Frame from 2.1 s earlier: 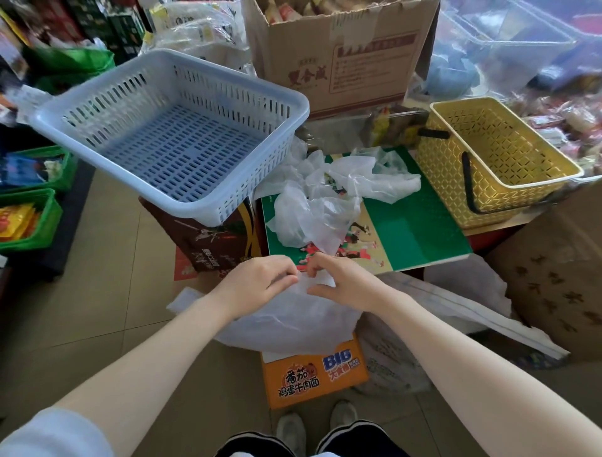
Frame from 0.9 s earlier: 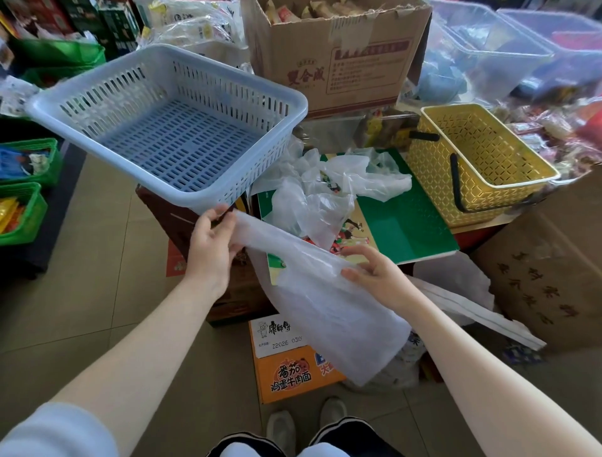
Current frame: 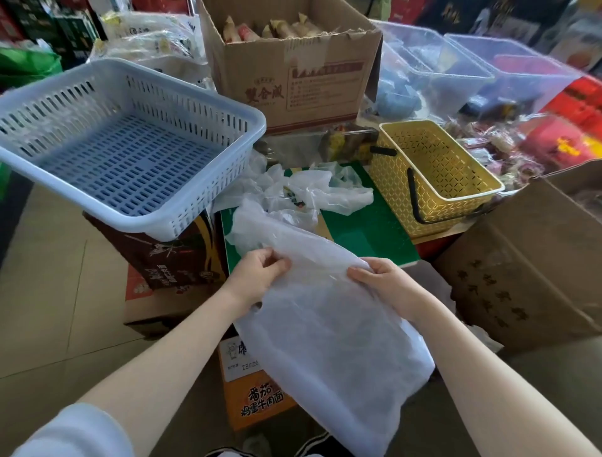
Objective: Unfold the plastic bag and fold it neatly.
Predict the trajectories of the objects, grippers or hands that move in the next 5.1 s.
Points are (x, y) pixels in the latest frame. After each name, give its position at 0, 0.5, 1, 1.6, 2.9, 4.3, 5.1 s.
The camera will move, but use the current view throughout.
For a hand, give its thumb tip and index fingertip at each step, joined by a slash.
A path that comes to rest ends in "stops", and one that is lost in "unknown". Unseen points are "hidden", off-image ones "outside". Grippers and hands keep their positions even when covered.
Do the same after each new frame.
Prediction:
translucent white plastic bag: (329, 330) (370, 280) (318, 189) (299, 227) (293, 237) (292, 249) (358, 277)
left hand: (292, 258)/(293, 260) (327, 261)/(323, 257) (358, 230)/(351, 207) (307, 285)/(305, 260) (293, 285)/(291, 282) (239, 325)/(265, 285) (327, 338)/(329, 278)
right hand: (346, 271)/(340, 276) (404, 230)/(399, 235) (349, 250)/(345, 246) (343, 277)/(335, 266) (315, 286)/(308, 279) (343, 305)/(348, 263) (394, 293)/(389, 295)

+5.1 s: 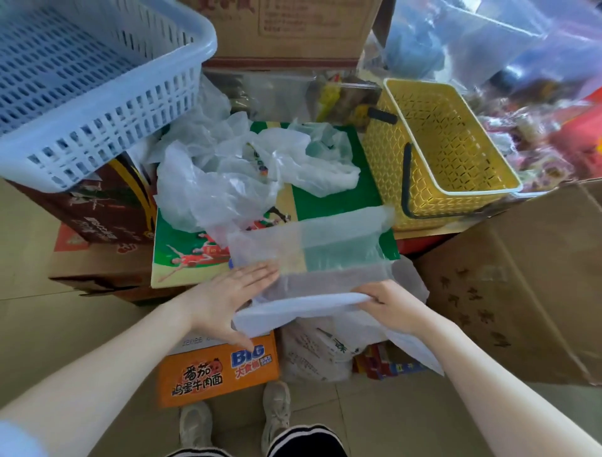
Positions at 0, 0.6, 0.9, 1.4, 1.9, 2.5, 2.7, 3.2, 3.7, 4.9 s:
translucent white plastic bag: (315, 273) (278, 262) (273, 259) (273, 261) (267, 269) (272, 272) (272, 267) (253, 256) (256, 258) (250, 255)
left hand: (259, 344)/(278, 269) (196, 260)/(204, 284) (211, 283)/(215, 286) (194, 285)/(196, 287) (173, 255)/(165, 275) (237, 266)/(222, 245) (241, 266)/(230, 239) (236, 257)/(231, 231) (257, 272)/(242, 232) (287, 297)/(275, 260)
right hand: (355, 299)/(350, 299) (300, 223)/(297, 228) (292, 222)/(294, 224) (251, 246)/(246, 235) (263, 243)/(267, 238) (285, 244)/(287, 247) (286, 245)/(291, 234) (252, 228)/(240, 217) (323, 216)/(321, 214) (323, 258)/(321, 260)

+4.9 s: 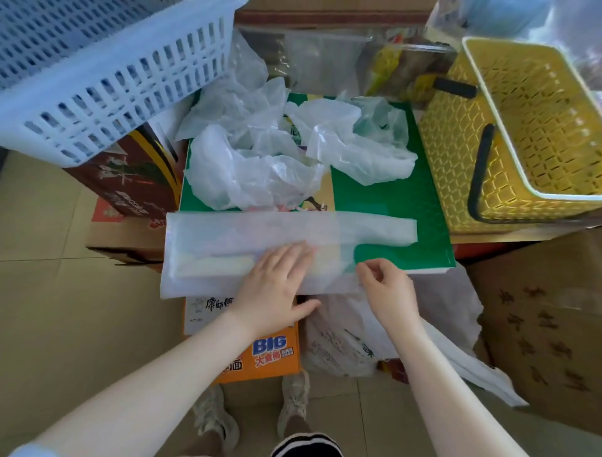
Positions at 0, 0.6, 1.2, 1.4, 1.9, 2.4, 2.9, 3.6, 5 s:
translucent white plastic bag: (277, 250) (286, 251) (279, 251) (281, 251) (282, 254) (290, 249) (299, 245) (291, 252) (273, 256)
left hand: (315, 301)/(304, 257) (326, 284)/(312, 241) (324, 285)/(314, 236) (345, 252)/(315, 246) (302, 242)/(297, 213) (293, 260)/(333, 202) (320, 211)/(315, 212) (330, 246)/(320, 217) (256, 253)/(232, 223)
right hand: (361, 261)/(358, 262) (360, 255)/(354, 269) (352, 263)/(348, 248) (326, 266)/(338, 247) (364, 263)/(352, 240) (347, 245)/(345, 252) (346, 233)/(343, 236) (354, 279)/(367, 295) (290, 236)/(301, 205)

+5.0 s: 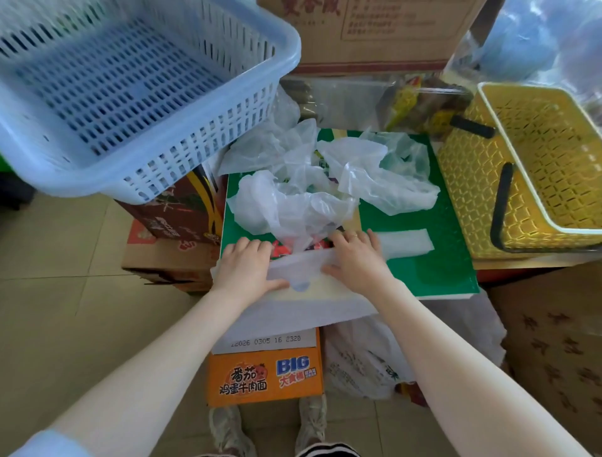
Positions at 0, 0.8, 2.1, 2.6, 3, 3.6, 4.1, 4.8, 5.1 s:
translucent white plastic bag: (306, 281) (379, 284) (400, 271) (383, 271) (375, 275) (388, 268) (393, 269) (385, 267) (382, 267)
left hand: (292, 278)/(268, 250) (395, 276)/(403, 247) (393, 265)/(396, 271) (381, 292)/(369, 251) (402, 259)/(411, 232) (412, 252)/(406, 229) (406, 301)/(393, 258) (394, 298)/(385, 251) (386, 309)/(369, 256)
right hand: (322, 262)/(330, 232) (406, 289)/(396, 294) (418, 278)/(428, 302) (404, 260)/(417, 277) (396, 264)/(411, 263) (415, 287)/(411, 296) (426, 272)/(429, 293) (403, 245)/(404, 220) (383, 254)/(385, 221)

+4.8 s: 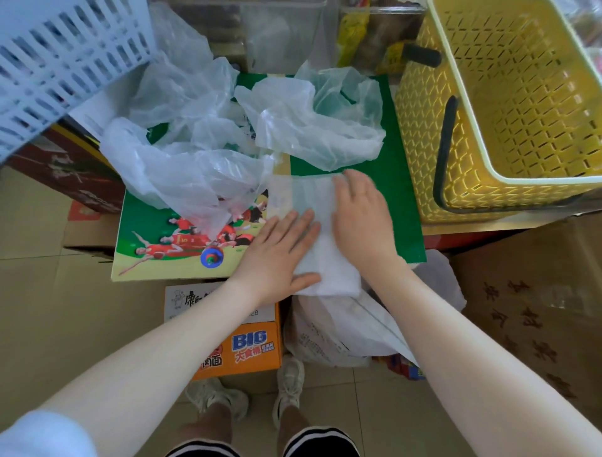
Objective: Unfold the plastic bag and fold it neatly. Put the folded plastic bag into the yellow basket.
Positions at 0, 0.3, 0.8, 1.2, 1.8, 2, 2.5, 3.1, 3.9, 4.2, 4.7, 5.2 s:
translucent white plastic bag: (315, 236) (313, 236) (311, 238) (312, 238) (307, 233) (311, 229) (314, 230) (306, 232) (313, 224) (359, 197) (485, 134) hidden
left hand: (320, 271)/(316, 218) (313, 284)/(301, 223) (272, 296)/(296, 242) (270, 276)/(294, 252) (276, 215)/(269, 227) (275, 203)/(268, 208) (299, 240)/(301, 204) (297, 254)/(290, 197) (275, 232)/(284, 229) (362, 129)/(350, 132) (427, 141)/(426, 144) (357, 121)/(355, 128)
right hand: (338, 210)/(341, 180) (311, 220)/(322, 181) (323, 263)/(331, 223) (337, 314)/(331, 227) (335, 220)/(348, 240) (338, 205)/(346, 225) (341, 209)/(360, 215) (327, 232)/(335, 196) (320, 253)/(334, 207) (373, 202)/(382, 208) (511, 140)/(503, 142) (467, 17)/(451, 16)

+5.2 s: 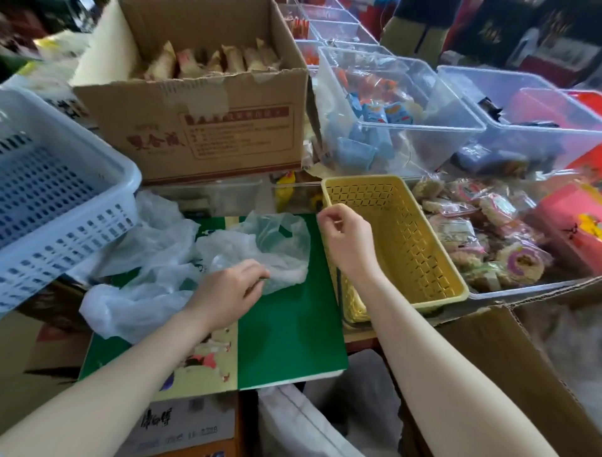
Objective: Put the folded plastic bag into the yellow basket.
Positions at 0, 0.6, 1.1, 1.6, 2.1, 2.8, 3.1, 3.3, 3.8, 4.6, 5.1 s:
translucent white plastic bag: (134, 308) (148, 311) (69, 384) (54, 410) outside outside outside outside outside outside outside
left hand: (265, 277)/(270, 276) (57, 348)/(82, 339) (88, 398)/(100, 324) (34, 378)/(43, 371) (25, 361)/(55, 362) (2, 412)/outside (37, 431)/(64, 407) (44, 400)/(32, 423) (2, 361)/(25, 367) (125, 432)/(113, 426) (108, 419)/(97, 432)
right hand: (324, 217)/(317, 214) (161, 352)/(175, 311) (115, 358)/(122, 355) (176, 349)/(164, 344) outside/(15, 378) (122, 357)/(128, 383) (47, 395)/(63, 414) (113, 376)/(100, 386) (159, 386)/(159, 386) (123, 372)/(94, 390) (165, 379)/(155, 392)

